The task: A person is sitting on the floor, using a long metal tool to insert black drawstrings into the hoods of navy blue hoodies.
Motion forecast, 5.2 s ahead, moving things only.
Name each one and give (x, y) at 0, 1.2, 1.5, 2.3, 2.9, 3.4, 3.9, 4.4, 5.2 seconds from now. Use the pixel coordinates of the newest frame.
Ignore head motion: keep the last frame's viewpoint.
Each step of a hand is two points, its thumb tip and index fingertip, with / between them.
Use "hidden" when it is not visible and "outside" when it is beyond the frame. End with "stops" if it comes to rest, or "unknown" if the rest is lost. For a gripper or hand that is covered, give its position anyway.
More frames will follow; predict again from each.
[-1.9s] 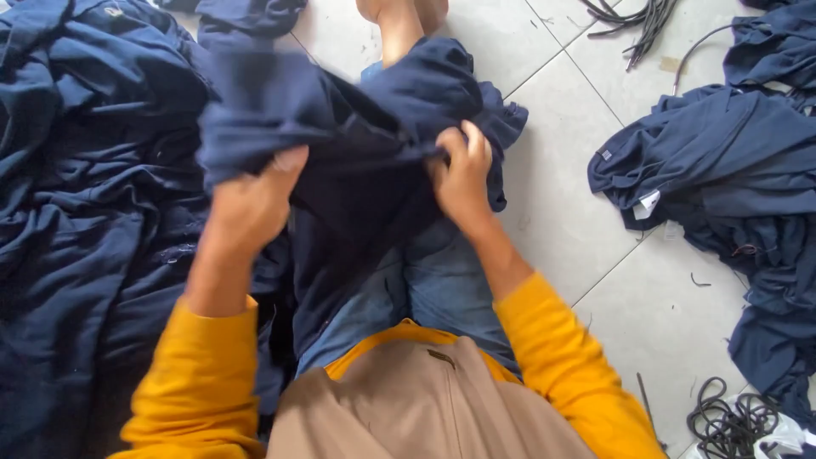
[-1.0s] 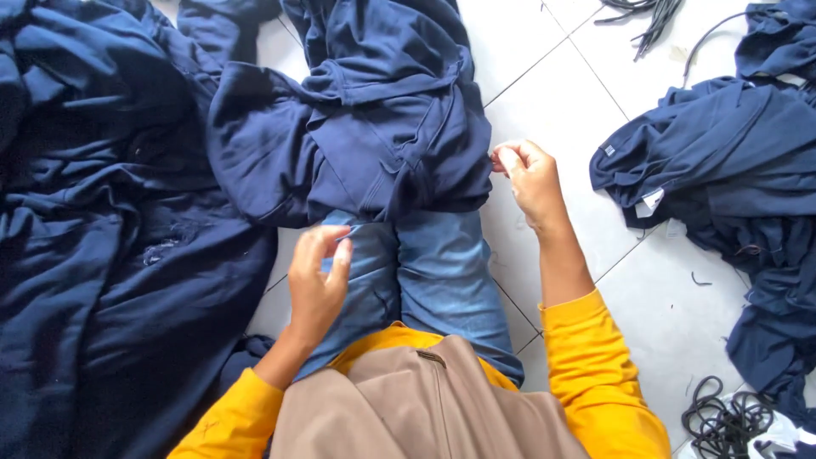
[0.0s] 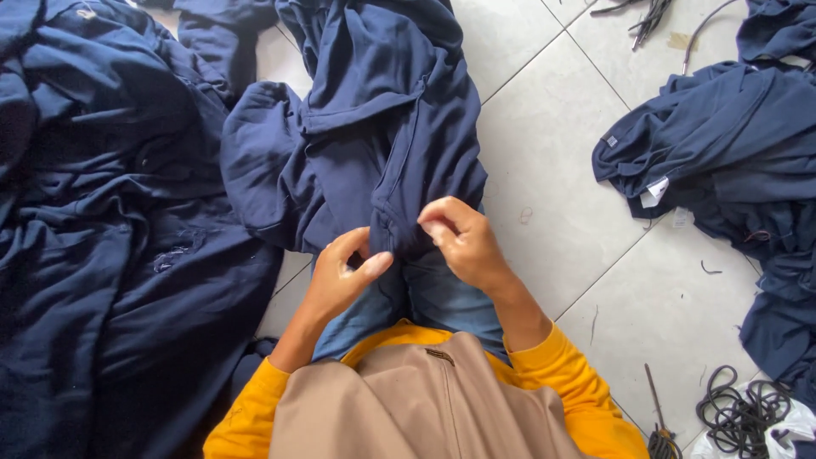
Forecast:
navy blue hoodie: (363, 140) (368, 153) (372, 161) (403, 171) (388, 163) (366, 143) (243, 91) (329, 176) (342, 189)
left hand: (387, 255)/(377, 246) (388, 298)/(396, 290) (414, 289)/(417, 280) (354, 213)/(357, 231) (307, 199)/(297, 176) (331, 219)/(358, 206) outside (285, 204)/(318, 184) (307, 235)/(326, 228)
right hand: (427, 222)/(417, 222) (476, 216)/(472, 208) (487, 210)/(480, 212) (584, 213)/(571, 214) (517, 234)/(515, 222) (432, 240)/(422, 230) (341, 177)/(347, 133) (488, 219)/(485, 198) (497, 194)/(493, 188)

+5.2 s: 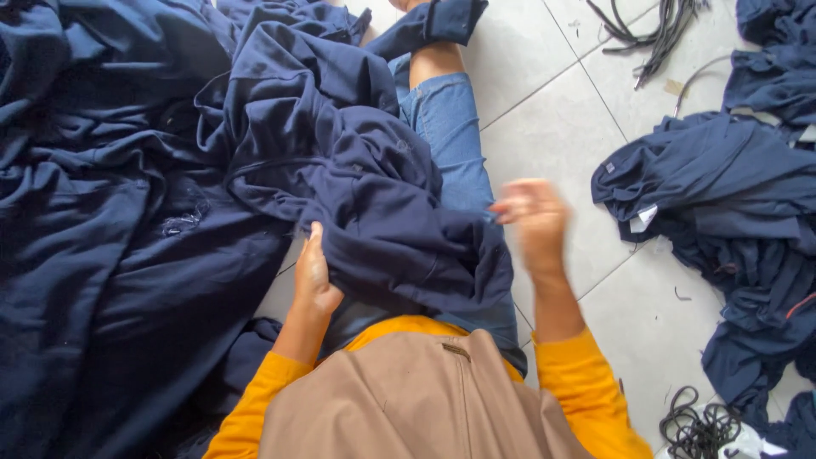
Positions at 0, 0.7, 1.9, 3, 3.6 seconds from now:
navy blue hoodie: (357, 179) (341, 168) (338, 63) (296, 150) (338, 152)
left hand: (316, 219)/(334, 215) (357, 276)/(359, 243) outside (58, 190)/(70, 141) (408, 239)/(410, 231)
right hand: (511, 201)/(509, 195) (449, 130)/(449, 119) (384, 246)/(391, 198) (468, 124)/(466, 131) (463, 211)/(451, 207)

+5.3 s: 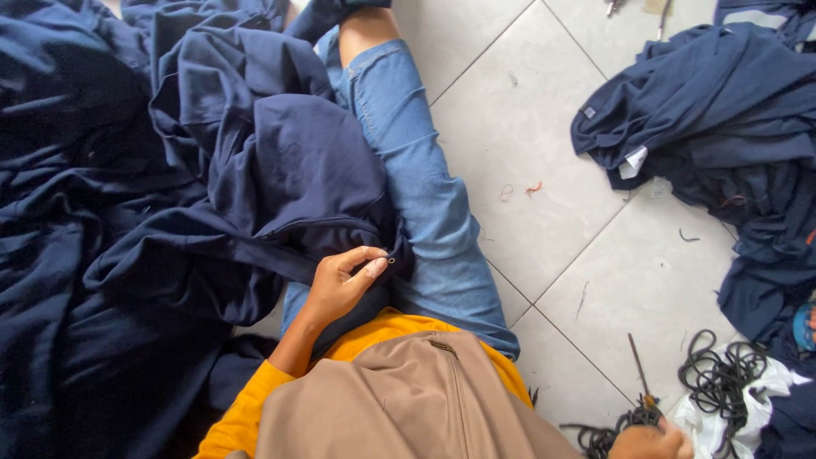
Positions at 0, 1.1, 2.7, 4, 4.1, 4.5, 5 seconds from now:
navy blue hoodie: (281, 166) (270, 163) (270, 163) (261, 159) (261, 157) (259, 148) (262, 139)
black drawstring with metal tips: hidden (523, 342) (210, 331) (450, 284) (450, 283) (451, 285) (464, 265)
bundle of black drawstrings: hidden (577, 362) hidden hidden hidden (631, 424) (631, 424)
left hand: (383, 262)/(386, 255) (501, 328)/(507, 350) outside/(59, 400) (355, 269)/(353, 252) (361, 268)/(358, 251) (366, 261)/(363, 254) (370, 266)/(363, 258)

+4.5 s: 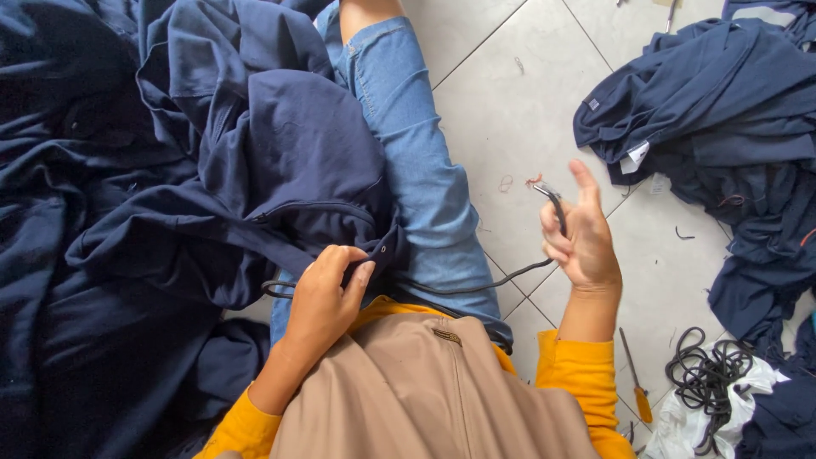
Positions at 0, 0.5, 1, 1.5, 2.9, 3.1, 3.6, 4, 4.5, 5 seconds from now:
navy blue hoodie: (268, 153) (270, 144) (260, 173) (268, 173) (280, 161) (280, 162) (281, 158) (285, 157) stops
black drawstring with metal tips: (453, 291) (464, 269) (467, 276) (410, 297) (490, 234) (490, 232) (494, 233) (496, 233) stops
left hand: (369, 266)/(366, 258) (373, 271)/(366, 262) (329, 250)/(332, 247) (243, 266)/(236, 246) (403, 264)/(401, 241) (398, 263)/(398, 240) (398, 261)/(401, 241) (402, 263)/(406, 245) (401, 256)/(405, 243) (401, 255)/(401, 242)
right hand: (595, 208)/(573, 165) (554, 263)/(562, 234) (388, 253)/(375, 231) (423, 216)/(421, 221) (423, 245)/(421, 243) (423, 246)/(423, 246) (418, 256)/(416, 256) stops

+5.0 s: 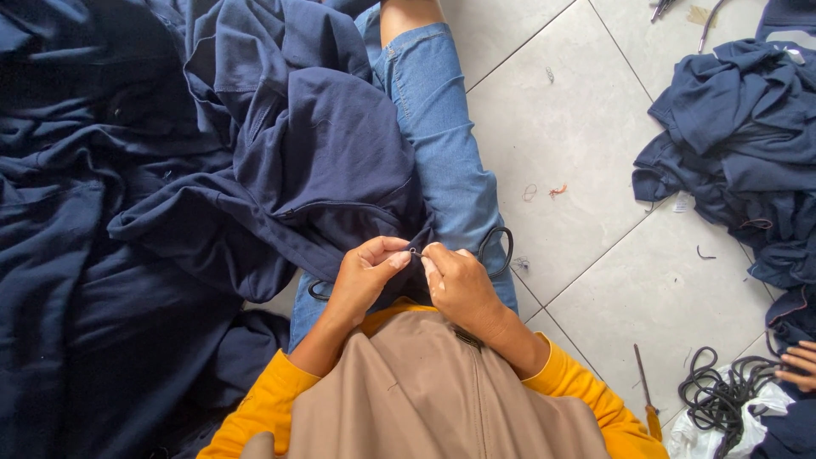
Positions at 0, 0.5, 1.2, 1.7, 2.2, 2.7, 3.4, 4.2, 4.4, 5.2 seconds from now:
navy blue hoodie: (303, 150) (302, 149) (302, 150) (301, 148) (304, 151) (298, 160) (299, 158) (293, 162) (292, 156) (281, 141)
black drawstring with metal tips: (507, 240) (507, 243) (506, 244) (508, 244) (506, 248) (509, 255) (511, 261) (467, 291) (476, 281) (459, 282)
left hand: (406, 256)/(407, 243) (408, 259)/(413, 250) (413, 259)/(415, 245) (418, 259)/(415, 248) (413, 273)/(412, 253) (391, 273)/(392, 265) (387, 264)/(382, 254) (392, 276)/(394, 264) (397, 278)/(400, 261) (385, 218)/(386, 204)
right hand: (426, 260)/(423, 259) (426, 259)/(422, 259) (431, 246)/(422, 244) (432, 245)/(427, 246) (433, 257)/(421, 253) (410, 283)/(396, 268) (405, 271)/(394, 256) (408, 274)/(401, 269) (408, 270)/(397, 259) (394, 214)/(389, 210)

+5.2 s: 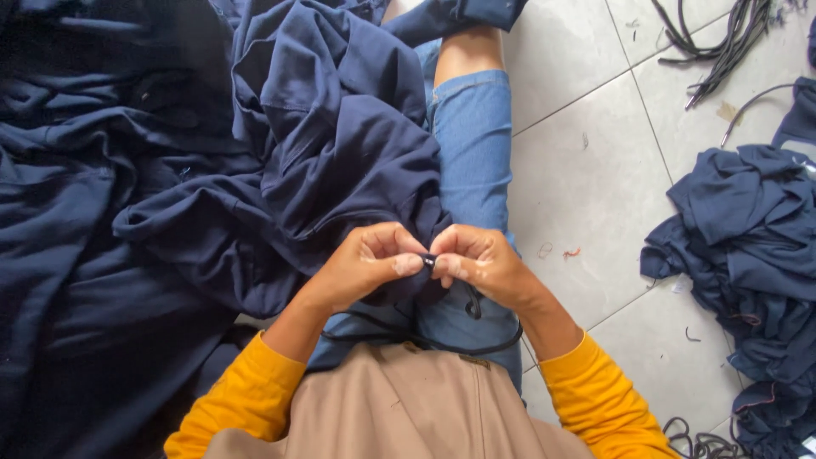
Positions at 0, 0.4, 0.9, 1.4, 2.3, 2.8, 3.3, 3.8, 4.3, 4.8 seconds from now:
black drawstring with metal tips: (491, 347) (496, 337) (510, 341) (512, 328) (525, 305) (525, 305) (462, 325) (457, 320) (468, 325) (445, 320)
left hand: (424, 264)/(425, 248) (418, 265)/(423, 250) (419, 294)/(421, 282) (409, 274)/(414, 270) (418, 291)/(422, 282) (417, 299)/(419, 288) (407, 295)/(408, 288) (388, 278)/(385, 277) (414, 286)/(411, 282) (423, 282)/(418, 277)
right hand: (434, 262)/(428, 256) (433, 260)/(427, 259) (432, 290)/(427, 285) (439, 270)/(434, 275) (438, 279)/(433, 281) (438, 291)/(438, 294) (442, 279)/(438, 279) (455, 284)/(430, 278) (458, 277)/(446, 272) (451, 269)/(446, 265)

